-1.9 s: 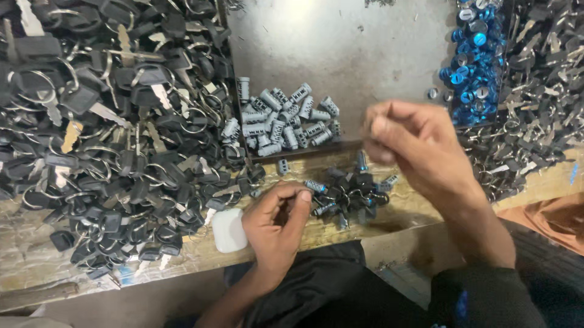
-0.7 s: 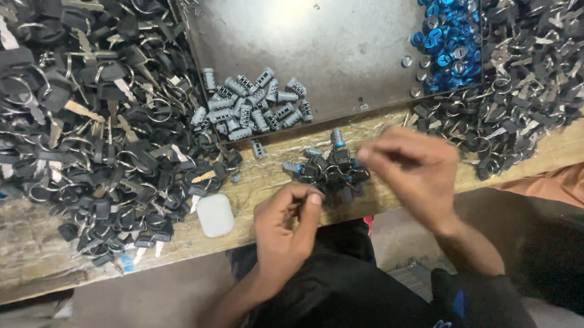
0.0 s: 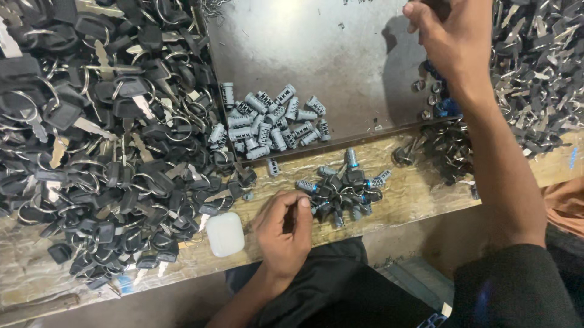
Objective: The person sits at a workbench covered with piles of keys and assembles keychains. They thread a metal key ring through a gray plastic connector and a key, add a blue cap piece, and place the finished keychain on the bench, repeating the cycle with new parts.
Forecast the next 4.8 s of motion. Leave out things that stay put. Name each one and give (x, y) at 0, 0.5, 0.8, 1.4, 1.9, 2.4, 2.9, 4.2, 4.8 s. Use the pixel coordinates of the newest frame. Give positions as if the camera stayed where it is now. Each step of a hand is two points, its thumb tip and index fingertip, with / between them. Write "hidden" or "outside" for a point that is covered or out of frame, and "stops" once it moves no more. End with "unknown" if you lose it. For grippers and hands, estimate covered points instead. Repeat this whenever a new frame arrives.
gray lock cylinder: hidden hidden hidden hidden hidden (361, 138) (347, 230) (291, 211) (293, 212)
left hand: (305, 198)/(303, 197) (300, 198)/(305, 198) (313, 216)/(319, 216) (309, 215)/(314, 212) (306, 204)/(307, 203) (307, 204)/(312, 207) (334, 227)/(338, 229) (291, 213)/(285, 205) (298, 216)/(292, 211)
right hand: (410, 12)/(416, 17) (371, 172)/(373, 168) (326, 223)/(340, 217) (329, 219)/(332, 212) (331, 152)/(328, 139) (361, 141)/(357, 126) (353, 230)/(355, 216) (408, 78)/(418, 77) (385, 132)/(386, 122)

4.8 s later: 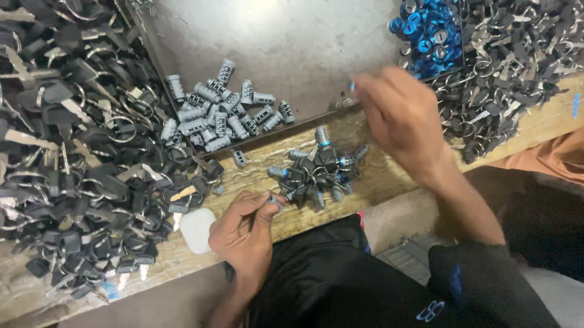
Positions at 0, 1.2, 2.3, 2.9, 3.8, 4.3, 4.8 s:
gray lock cylinder: (274, 200) hidden (296, 190) (289, 188) hidden hidden hidden
blue cap: (352, 87) hidden (298, 187) (293, 187) hidden hidden hidden
left hand: (280, 204)/(272, 199) (293, 229)/(300, 220) (301, 192)/(301, 180) (287, 190)/(291, 174) (297, 187)/(297, 172) (314, 231)/(322, 226) (277, 187)/(277, 179)
right hand: (357, 104)/(355, 93) (307, 241)/(299, 229) (339, 176)/(344, 159) (312, 195)/(312, 178) outside (323, 232)/(316, 237) (322, 21)/(311, 5)

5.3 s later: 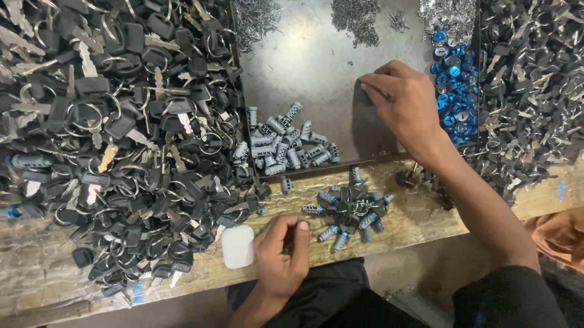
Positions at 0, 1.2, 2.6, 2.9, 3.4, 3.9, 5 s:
left hand: (303, 222)/(302, 221) (305, 220)/(303, 220) (347, 242)/(347, 242) (345, 236)/(341, 234) (311, 220)/(309, 220) (314, 218)/(316, 218) (316, 238)/(321, 234)
right hand: (365, 86)/(362, 77) (388, 74)/(385, 65) (360, 242)/(352, 241) (353, 233)/(349, 228) (406, 69)/(406, 59) (380, 157)/(385, 156) (329, 246)/(322, 231)

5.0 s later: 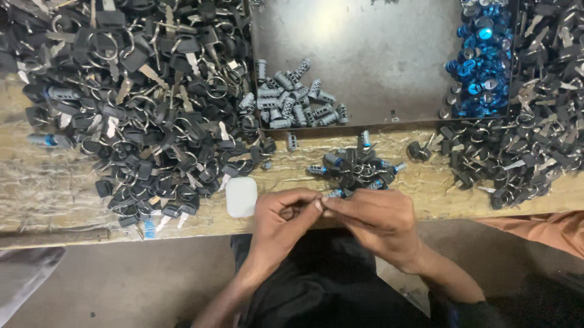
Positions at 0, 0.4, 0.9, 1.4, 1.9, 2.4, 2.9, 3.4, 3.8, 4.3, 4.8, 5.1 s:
gray lock cylinder: hidden hidden (370, 50) (363, 201) (369, 210) (372, 214) (375, 222) (302, 188) (313, 186) (312, 181) (355, 252) (331, 228)
blue cap: hidden hidden hidden hidden hidden hidden hidden hidden (426, 92) (415, 96) (363, 243) (336, 222)
left hand: (322, 204)/(327, 202) (316, 194)/(322, 195) (318, 194)/(322, 196) (344, 199)/(348, 208) (350, 206)/(350, 214) (350, 213)/(344, 217) (363, 230)/(355, 216) (290, 192)/(288, 185) (303, 194)/(303, 186) (306, 189)/(304, 184) (348, 240)/(343, 231) (364, 233)/(367, 226)
right hand: (334, 211)/(326, 195) (280, 112)/(274, 79) (383, 58)/(379, 44) (365, 207)/(363, 190) (371, 209)/(359, 200) (375, 218)/(362, 205) (370, 237)/(360, 212) (463, 109)/(463, 97) (431, 108)/(432, 97) (418, 115)/(418, 102) (356, 248)/(358, 227) (348, 241)/(359, 230)

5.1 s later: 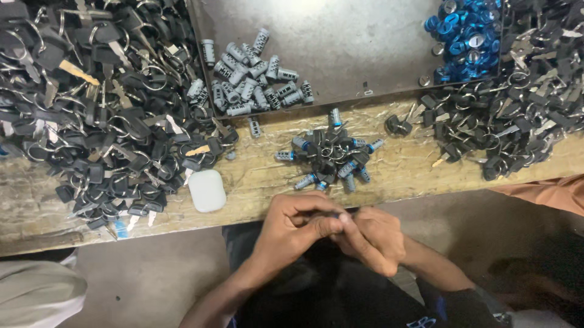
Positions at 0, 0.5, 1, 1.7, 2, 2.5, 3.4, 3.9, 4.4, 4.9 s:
bunch of black keys with lock cylinders: (331, 154) (315, 160) (331, 162) (334, 155) (329, 157) stops
gray lock cylinder: (302, 216) (262, 182) (289, 169) (298, 169) (281, 161) stops
blue cap: (307, 210) (263, 180) (292, 167) (302, 168) (289, 159) stops
left hand: (342, 217)/(347, 209) (268, 183)/(265, 173) (296, 170)/(299, 161) (298, 176)/(301, 161) (276, 179)/(274, 165) (261, 170)/(264, 162) (280, 174)/(282, 166) (310, 180)/(318, 175) (335, 217)/(340, 216) (294, 173)/(292, 166)
right hand: (330, 224)/(338, 213) (320, 146)/(330, 140) (330, 170)/(336, 165) (330, 161)/(328, 150) outside outside (394, 39)/(394, 30) (373, 88)/(380, 84) (334, 216)/(338, 216) outside

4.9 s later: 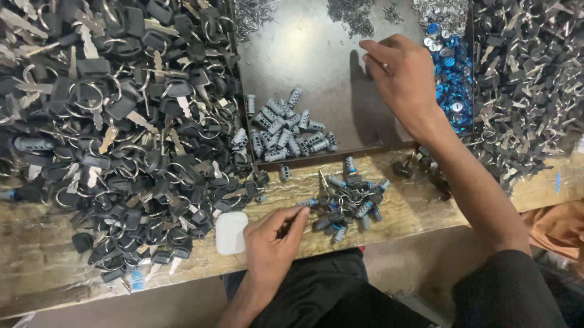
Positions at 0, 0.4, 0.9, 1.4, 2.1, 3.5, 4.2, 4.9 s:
left hand: (305, 213)/(303, 207) (299, 217)/(297, 219) (321, 240)/(326, 240) (331, 238)/(330, 233) (329, 235)/(326, 234) (281, 217)/(284, 215) (280, 216)/(283, 214) (330, 225)/(336, 222)
right hand: (367, 58)/(363, 44) (356, 60)/(358, 59) (344, 232)/(346, 229) (344, 235)/(350, 233) (340, 238)/(347, 234) (411, 28)/(412, 25) (402, 22)/(407, 18) (339, 227)/(350, 224)

